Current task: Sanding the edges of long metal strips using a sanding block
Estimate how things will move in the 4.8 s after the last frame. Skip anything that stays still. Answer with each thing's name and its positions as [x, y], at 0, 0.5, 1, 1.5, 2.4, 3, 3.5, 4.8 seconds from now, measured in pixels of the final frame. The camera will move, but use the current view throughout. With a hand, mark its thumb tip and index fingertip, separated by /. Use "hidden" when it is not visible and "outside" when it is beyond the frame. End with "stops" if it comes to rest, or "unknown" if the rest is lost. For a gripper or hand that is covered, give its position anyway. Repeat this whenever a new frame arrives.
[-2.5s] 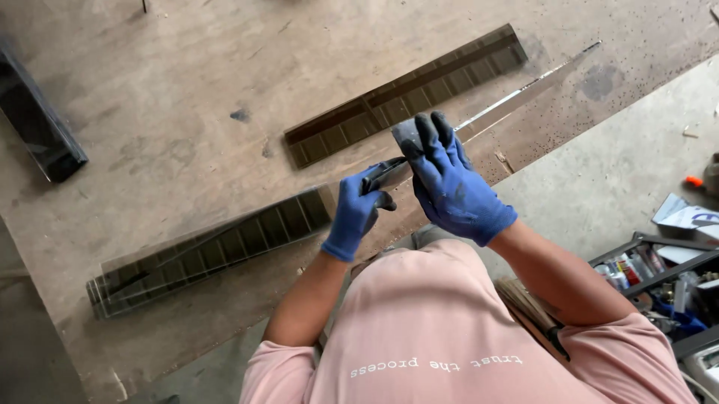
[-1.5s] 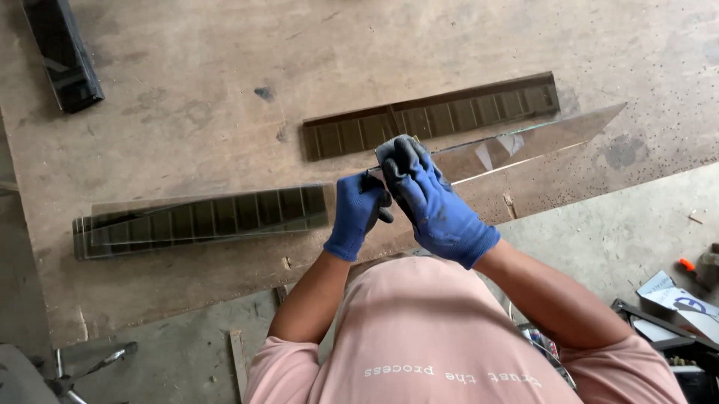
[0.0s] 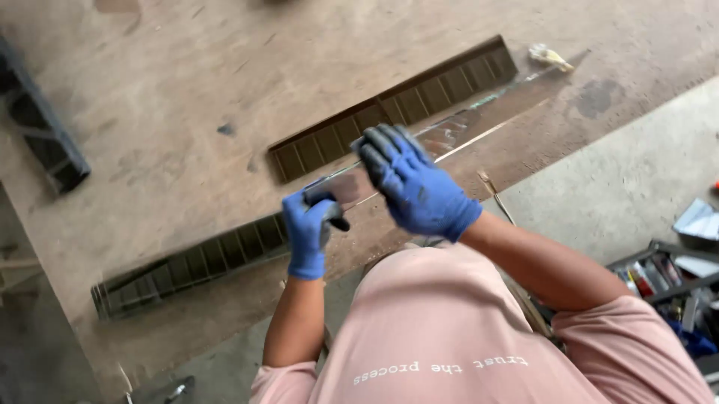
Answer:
dark sanding pad: [366, 149] [533, 64] [589, 38] [591, 46] [584, 67] [606, 60] [530, 124] [341, 232]
long tinted glass strip: [447, 137] [440, 138] [437, 136] [430, 152] [442, 173] [458, 169] [476, 158] [447, 197]
left hand: [336, 208]/[340, 206] [341, 196]/[342, 201] [348, 205]/[343, 198] [310, 214]/[296, 211] [359, 223]/[358, 214] [345, 220]/[349, 224] [346, 216]/[345, 220] [356, 226]/[346, 208]
right hand: [379, 186]/[365, 145] [546, 94]/[539, 52] [578, 70]/[579, 31] [606, 41]/[585, 50] [603, 84]/[585, 57] [614, 86]/[599, 62] [521, 169]/[516, 134] [348, 275]/[342, 244]

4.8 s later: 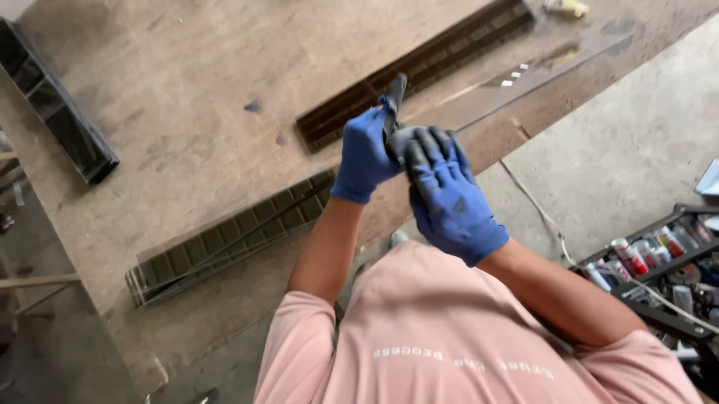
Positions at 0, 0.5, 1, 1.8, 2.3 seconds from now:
dark sanding pad: [404, 143] [453, 111] [430, 94] [505, 89] [518, 80]
long tinted glass strip: [511, 92] [510, 92] [516, 84] [544, 70] [544, 72]
left hand: [418, 138]/[401, 131] [414, 127]/[409, 135] [416, 119]/[403, 126] [428, 113]/[435, 128] [442, 128]/[426, 131]
right hand: [411, 193]/[408, 151] [457, 161]/[454, 124] [458, 136]/[440, 110] [503, 123]/[508, 90] [528, 105]/[518, 72]

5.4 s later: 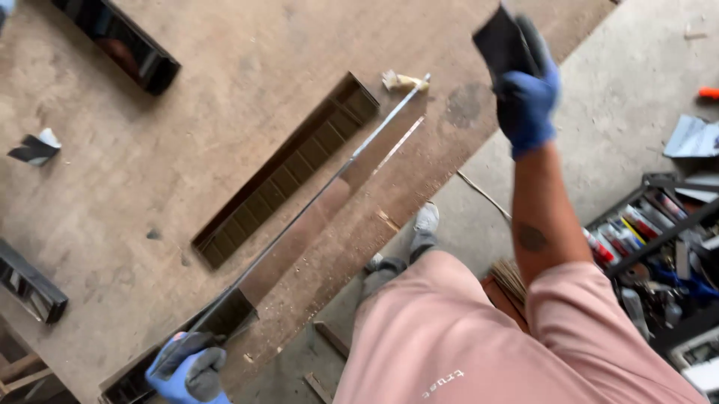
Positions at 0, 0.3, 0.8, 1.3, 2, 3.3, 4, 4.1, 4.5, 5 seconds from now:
dark sanding pad: [502, 45] [387, 247] [321, 252] [329, 248] [389, 275] [197, 337] [282, 238] [285, 231] [351, 137] [329, 152]
long tinted glass strip: [315, 219] [311, 228] [303, 266] [298, 280] [253, 303] [268, 273] [295, 248] [298, 243] [297, 236] [319, 214]
left hand: [185, 350]/[178, 357] [224, 354]/[217, 356] [246, 371]/[251, 361] [234, 397]/[244, 385] [219, 362]/[220, 334] [247, 340]/[252, 331] [253, 339]/[257, 339] [254, 337]/[259, 335] [245, 334]/[250, 336] [241, 329]/[233, 340]
right hand: [489, 94]/[508, 34] [407, 249]/[371, 237] [322, 276]/[320, 249] [334, 278]/[337, 260] [401, 306]/[400, 288] [236, 352]/[188, 346] [310, 252]/[266, 230] [312, 248]/[268, 224] [365, 165]/[331, 144] [378, 152]/[324, 141]

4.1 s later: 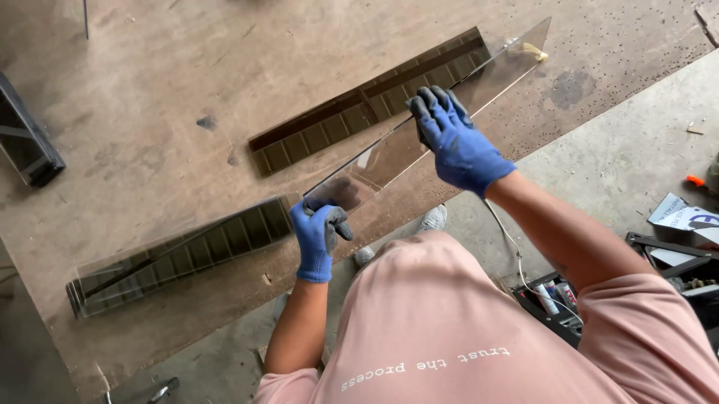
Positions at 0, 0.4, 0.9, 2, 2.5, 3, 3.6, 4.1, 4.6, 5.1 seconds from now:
dark sanding pad: [420, 113] [495, 57] [462, 68] [568, 21] [598, 2] [583, 23] [632, 19] [581, 44] [555, 82] [447, 168]
long tinted glass strip: [433, 127] [430, 122] [422, 129] [404, 157] [465, 125] [455, 143] [454, 152] [421, 172] [464, 144] [484, 133]
left hand: [344, 214]/[347, 216] [343, 205]/[347, 209] [324, 208]/[313, 216] [293, 214]/[287, 216] [365, 189]/[370, 193] [343, 220]/[333, 212] [347, 228]/[342, 236] [303, 257]/[296, 242] [369, 211]/[362, 223] [374, 210]/[378, 202]
right hand: [435, 141]/[412, 98] [493, 89]/[471, 58] [506, 84]/[464, 54] [576, 53]/[579, 0] [625, 46]/outside [607, 59]/[584, 16] [643, 58]/outside [596, 85]/[576, 37] [586, 78]/[577, 52] [473, 205]/[453, 168]

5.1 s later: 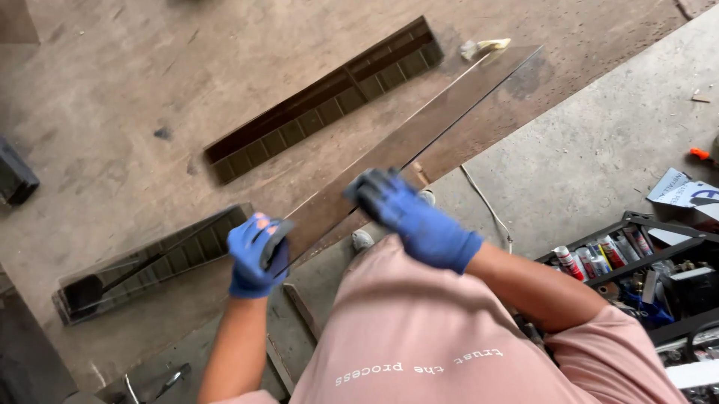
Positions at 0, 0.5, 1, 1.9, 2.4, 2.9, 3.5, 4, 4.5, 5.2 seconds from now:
dark sanding pad: [361, 190] [274, 236] [280, 209] [369, 127] [610, 6] outside [477, 50] [283, 160] [247, 184] [266, 179]
long tinted glass strip: [399, 151] [372, 160] [327, 176] [358, 141] [367, 130] [372, 140] [306, 166] [167, 244] [143, 266] [147, 273]
left hand: [284, 238]/[293, 227] [280, 225]/[275, 208] [264, 217]/[259, 206] [263, 211]/[266, 209] [252, 202]/[245, 222] [256, 224]/[247, 229] [162, 231]/[139, 210] [69, 283]/[60, 282] [56, 289]/[22, 286] [95, 248]/[79, 239]
right hand: [390, 226]/[366, 189] [303, 280]/[271, 247] [296, 262]/[258, 221] [390, 182]/[368, 143] [595, 47]/outside [524, 35]/outside [478, 79]/[477, 71] [279, 183]/[273, 171] [231, 202]/[238, 187] [254, 200]/[261, 181]

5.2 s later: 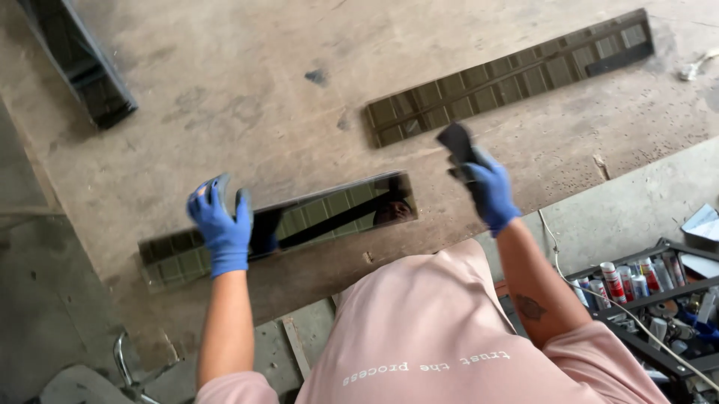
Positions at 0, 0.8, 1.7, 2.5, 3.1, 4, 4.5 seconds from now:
dark sanding pad: [456, 143] outside outside outside [718, 37] [648, 72] [597, 86]
long tinted glass strip: [509, 77] [507, 78] [566, 91] [568, 122] [669, 60] outside [686, 25]
small yellowish crumpled scrap: [697, 65] [697, 65] [697, 65] [697, 65] [697, 65] outside [678, 45]
left hand: [248, 191]/[233, 178] [427, 100]/[415, 68] [468, 105]/[443, 111] [493, 176]/[501, 133] [613, 170]/[611, 95] [712, 127]/[699, 112] [625, 146]/[636, 87]
right hand: [457, 163]/[460, 144] [694, 62]/outside [590, 97]/[569, 97] [657, 91]/[633, 94] outside [678, 67]/[668, 51] [622, 105]/[605, 85]

